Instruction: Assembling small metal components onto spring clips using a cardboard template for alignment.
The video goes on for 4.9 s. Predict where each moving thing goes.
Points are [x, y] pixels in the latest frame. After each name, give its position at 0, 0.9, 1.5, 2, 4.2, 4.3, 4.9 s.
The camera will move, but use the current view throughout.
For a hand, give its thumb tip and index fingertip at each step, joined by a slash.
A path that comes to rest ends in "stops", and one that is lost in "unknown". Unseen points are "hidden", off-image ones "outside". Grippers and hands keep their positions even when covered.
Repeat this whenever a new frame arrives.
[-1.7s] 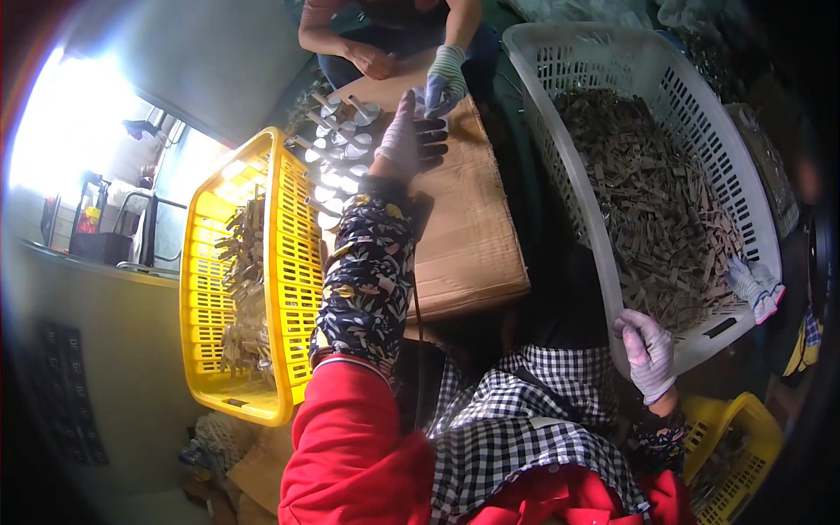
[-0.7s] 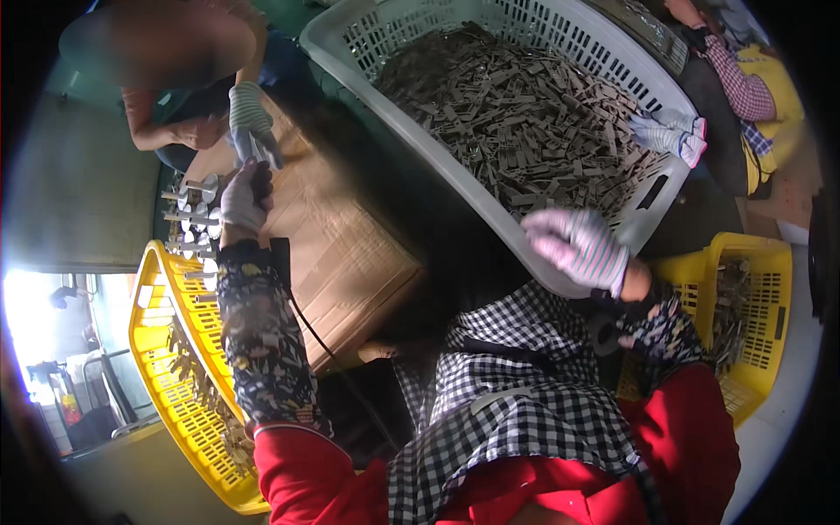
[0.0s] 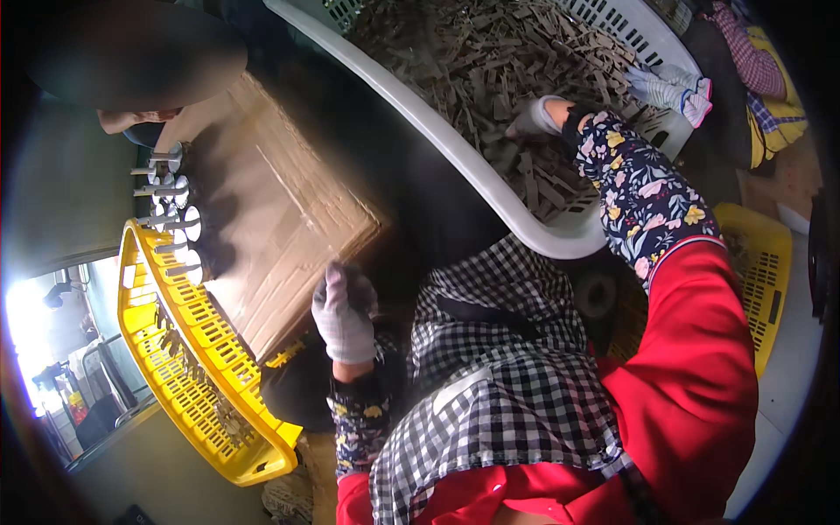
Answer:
beige plastic clip half: hidden hidden [481, 99] [325, 190] [339, 197] stops
left hand: [330, 269]/[350, 272] [336, 245]/[355, 250] [358, 230]/[384, 230] [364, 227]/[389, 224] [359, 240]/[377, 239] [361, 239]/[379, 237] [363, 236]/[383, 231]
right hand: [508, 138]/[521, 130] [465, 134]/[465, 132] [501, 75]/[506, 67] [342, 158]/[343, 161] [480, 144]/[477, 135] [483, 147]/[479, 137] [395, 69]/[387, 60]

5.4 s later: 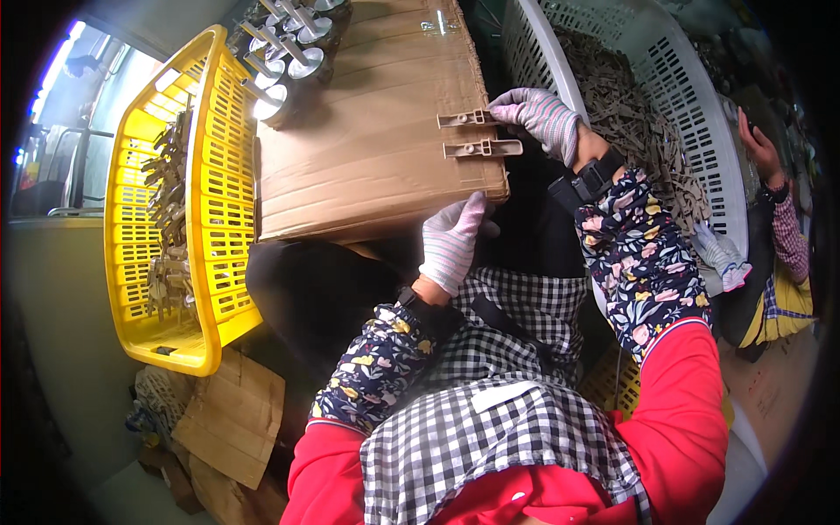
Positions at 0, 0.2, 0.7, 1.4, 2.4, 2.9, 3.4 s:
beige plastic clip half: hidden hidden hidden hidden [645, 133] [637, 120] [493, 71]
right hand: [491, 110]/[491, 110] [490, 113]/[490, 112] [486, 117]/[492, 111] [610, 167]/[612, 161] [653, 149]/[653, 129] [641, 144]/[637, 133] [518, 78]/[513, 73]

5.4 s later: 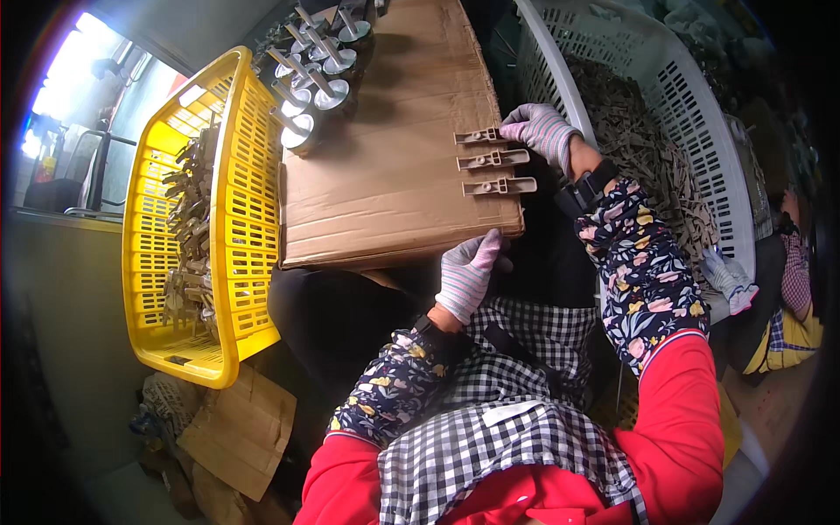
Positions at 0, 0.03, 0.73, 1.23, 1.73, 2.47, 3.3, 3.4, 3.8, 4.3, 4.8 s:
left hand: [497, 235]/[506, 247] [498, 235]/[506, 247] [497, 235]/[505, 247] [497, 236]/[505, 248] [498, 234]/[507, 248] [491, 232]/[499, 240] [465, 234]/[473, 246] [492, 234]/[498, 246] [485, 234]/[491, 247] [498, 240]/[504, 252] [498, 241]/[504, 251]
right hand: [501, 131]/[505, 127] [501, 132]/[505, 128] [499, 121]/[502, 122] [501, 125]/[504, 126] [500, 130]/[509, 126] [503, 154]/[519, 154] [627, 183]/[631, 194] [635, 192]/[639, 198] [653, 194]/[657, 192] [508, 101]/[505, 102] [494, 107]/[493, 106]

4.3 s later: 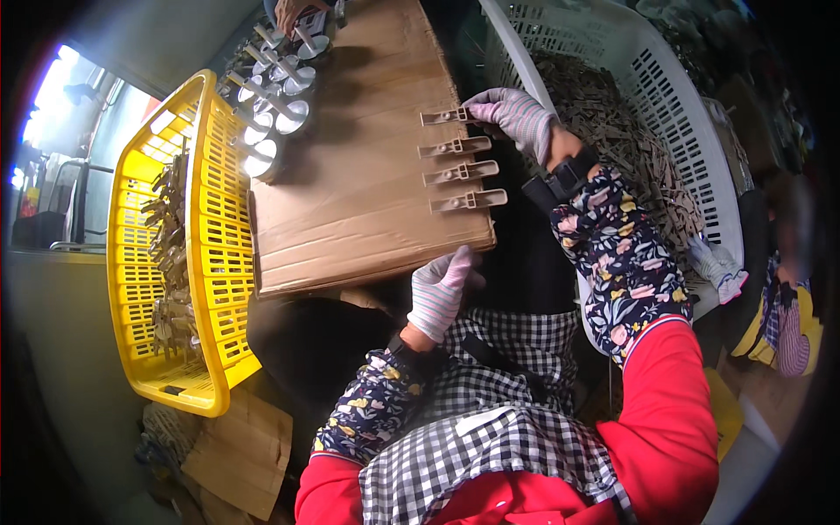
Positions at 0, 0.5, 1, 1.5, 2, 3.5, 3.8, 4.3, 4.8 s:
beige plastic clip half: [453, 115] [441, 122] stops
beige plastic clip half: hidden hidden hidden hidden hidden hidden [606, 207] [600, 225] [597, 232]
left hand: [467, 253]/[476, 263] [468, 254]/[476, 262] [467, 253]/[476, 263] [445, 254]/[457, 270] [459, 250]/[471, 261] [472, 246]/[484, 257] stops
right hand: [470, 107]/[468, 107] [456, 114]/[456, 113] [452, 117]/[456, 114] [514, 101]/[517, 101] [573, 176]/[589, 168] [598, 210]/[592, 183] [608, 231]/[602, 207] [609, 245]/[603, 214] [610, 253]/[603, 234]

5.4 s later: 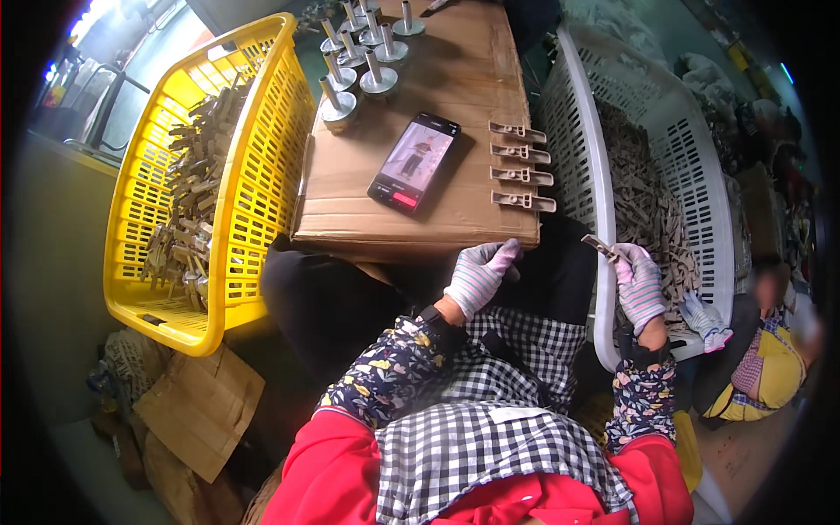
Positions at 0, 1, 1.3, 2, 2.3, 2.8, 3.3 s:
beige plastic clip half: [604, 249] [602, 248] [603, 248] [604, 248] [593, 199] [605, 94] [598, 126]
right hand: [621, 258]/[618, 250] [621, 258]/[618, 247] [621, 257]/[618, 246] [625, 252]/[620, 241] [614, 206]/[605, 198] [613, 119]/[601, 114] [603, 133]/[592, 123]

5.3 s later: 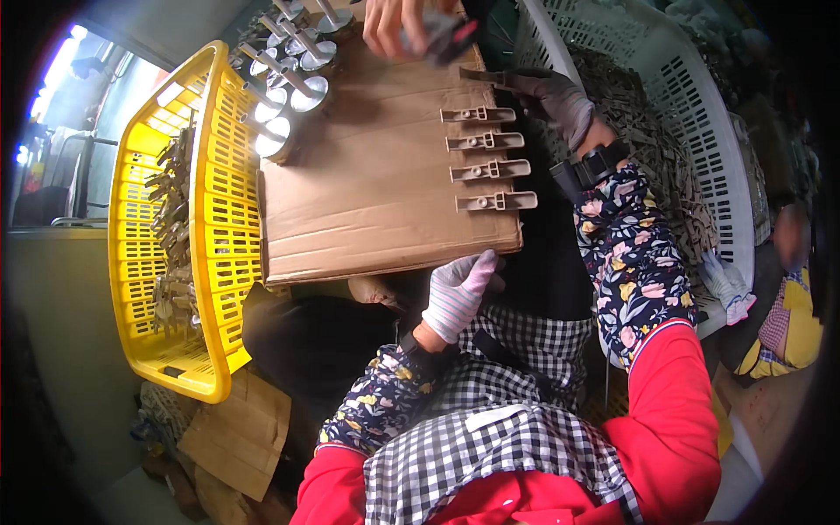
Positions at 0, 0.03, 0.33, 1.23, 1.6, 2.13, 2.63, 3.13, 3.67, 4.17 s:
beige plastic clip half: [492, 77] [487, 78] [476, 84] [469, 93] [492, 94] [474, 92] stops
beige plastic clip half: hidden hidden hidden hidden hidden hidden hidden [666, 145] [477, 65] [468, 72]
left hand: [493, 254]/[500, 264] [493, 255]/[499, 265] [495, 259]/[502, 269] [493, 262]/[502, 271] [498, 262]/[505, 272] [461, 249]/[467, 260] [479, 254]/[485, 261] [480, 251]/[486, 261] [493, 266]/[499, 272] [496, 270]/[502, 274]
right hand: [515, 76]/[508, 76] [511, 77]/[505, 78] [497, 81]/[492, 79] [487, 87]/[484, 87] [497, 90]/[498, 87] [641, 144]/[636, 155] [617, 193]/[629, 188] [666, 147]/[664, 142] [497, 59]/[492, 61] [486, 67]/[482, 67]

